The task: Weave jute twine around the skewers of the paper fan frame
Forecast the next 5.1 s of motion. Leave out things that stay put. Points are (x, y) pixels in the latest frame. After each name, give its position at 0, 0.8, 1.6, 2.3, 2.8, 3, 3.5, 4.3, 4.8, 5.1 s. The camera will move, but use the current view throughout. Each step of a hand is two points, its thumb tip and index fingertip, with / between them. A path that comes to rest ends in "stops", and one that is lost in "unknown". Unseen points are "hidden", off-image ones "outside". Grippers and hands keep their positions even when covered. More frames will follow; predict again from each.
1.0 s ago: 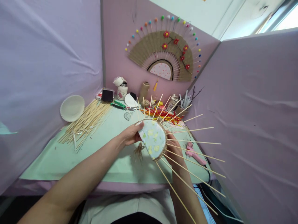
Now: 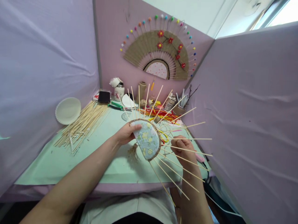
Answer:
paper fan frame with skewers: (147, 138) (147, 142) (144, 128) (143, 123) (149, 118) (149, 118) (151, 116) (137, 112) stops
jute twine strand: (168, 143) (181, 138) (163, 142) (157, 135) hidden hidden hidden (150, 129) (150, 125) (151, 125)
left hand: (142, 126)/(145, 124) (144, 128)/(146, 126) (136, 117)/(138, 115) (135, 115)/(135, 113) (146, 125)/(142, 122) (149, 129)/(145, 125) (155, 133)/(156, 131) (142, 114)/(144, 109) (138, 114)/(143, 110) (138, 114)/(140, 108)
right hand: (175, 140)/(176, 144) (216, 136)/(207, 134) (164, 144)/(164, 146) (147, 135)/(147, 136) (151, 127)/(149, 126) (151, 128)/(148, 126) (154, 127)/(151, 126) (149, 131)/(150, 127) (154, 130)/(152, 131) (156, 130)/(156, 129)

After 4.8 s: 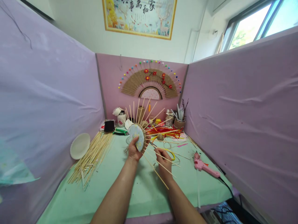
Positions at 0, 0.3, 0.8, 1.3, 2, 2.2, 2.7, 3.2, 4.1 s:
jute twine strand: (152, 146) (153, 145) (171, 144) (164, 144) (148, 157) (151, 156) (153, 153) (156, 153) (168, 151)
right hand: (156, 150)/(155, 151) (159, 149)/(158, 148) (189, 145)/(189, 143) (178, 149)/(177, 147) (150, 167)/(150, 170) (153, 166)/(153, 169) (157, 162)/(158, 166) (160, 161)/(162, 165) (183, 152)/(183, 156)

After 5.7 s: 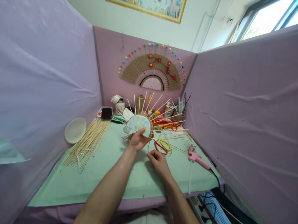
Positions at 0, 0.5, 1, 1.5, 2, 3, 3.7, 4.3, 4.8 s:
jute twine strand: (149, 146) (151, 146) (152, 146) (152, 146) (166, 144) (165, 141) (146, 147) (150, 150) (168, 142)
left hand: (146, 129)/(148, 123) (145, 128)/(147, 122) (145, 127)/(146, 123) (145, 126)/(145, 123) (145, 128)/(145, 122) (142, 125)/(142, 122) (141, 124)/(141, 120) (145, 125)/(147, 123) (144, 125)/(143, 121)
right hand: (148, 154)/(150, 158) (151, 153)/(153, 158) (151, 154)/(154, 159) (153, 153)/(155, 158) (177, 149)/(178, 154) (179, 148)/(178, 148) (145, 159)/(143, 160) (147, 160)/(145, 162) (180, 147)/(179, 144)

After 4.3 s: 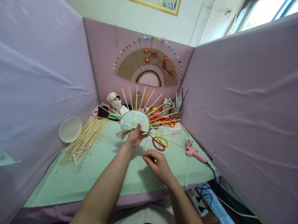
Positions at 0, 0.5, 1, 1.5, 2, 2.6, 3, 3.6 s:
paper fan frame with skewers: (136, 121) (134, 120) (140, 122) (147, 130) (145, 131) (146, 131) (146, 132) (133, 126)
jute twine strand: (147, 147) (165, 138) (166, 139) (161, 136) (159, 136) (160, 136) (161, 136) (153, 133)
left hand: (141, 122)/(144, 119) (141, 122)/(140, 118) (143, 123)/(146, 122) (151, 131)/(156, 132) (151, 132)/(156, 134) (152, 133)/(156, 135) (154, 136)/(158, 137) (145, 130)/(142, 127)
right hand: (144, 157)/(142, 158) (177, 143)/(175, 140) (178, 144)/(177, 142) (153, 132)/(154, 132) (154, 132)/(154, 132) (152, 133)/(153, 132) (157, 129)/(158, 131) (154, 133)/(154, 134)

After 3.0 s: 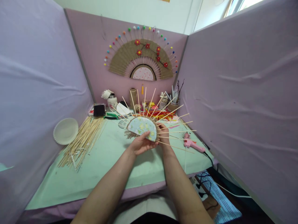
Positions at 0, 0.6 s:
paper fan frame with skewers: (143, 128) (129, 123)
jute twine strand: (158, 131) (150, 128)
left hand: (151, 131)/(155, 132) (141, 126)/(138, 123)

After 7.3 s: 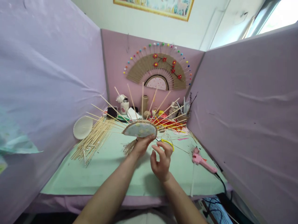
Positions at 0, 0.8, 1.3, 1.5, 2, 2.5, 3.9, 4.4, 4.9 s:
paper fan frame with skewers: (141, 129) (141, 131) (141, 130) (142, 129) (142, 131) hidden (151, 126) (153, 128) (143, 125)
left hand: (153, 133)/(151, 130) (155, 137)/(154, 133) (156, 138)/(155, 134) (153, 135)/(152, 132) (155, 138)/(155, 135) unknown
right hand: (155, 152)/(152, 146) (153, 143)/(160, 130) (150, 144)/(157, 130) (149, 146)/(158, 134) (149, 144)/(157, 129) (145, 158)/(144, 150) (158, 156)/(157, 152) (158, 156)/(158, 152) (155, 131)/(156, 125)

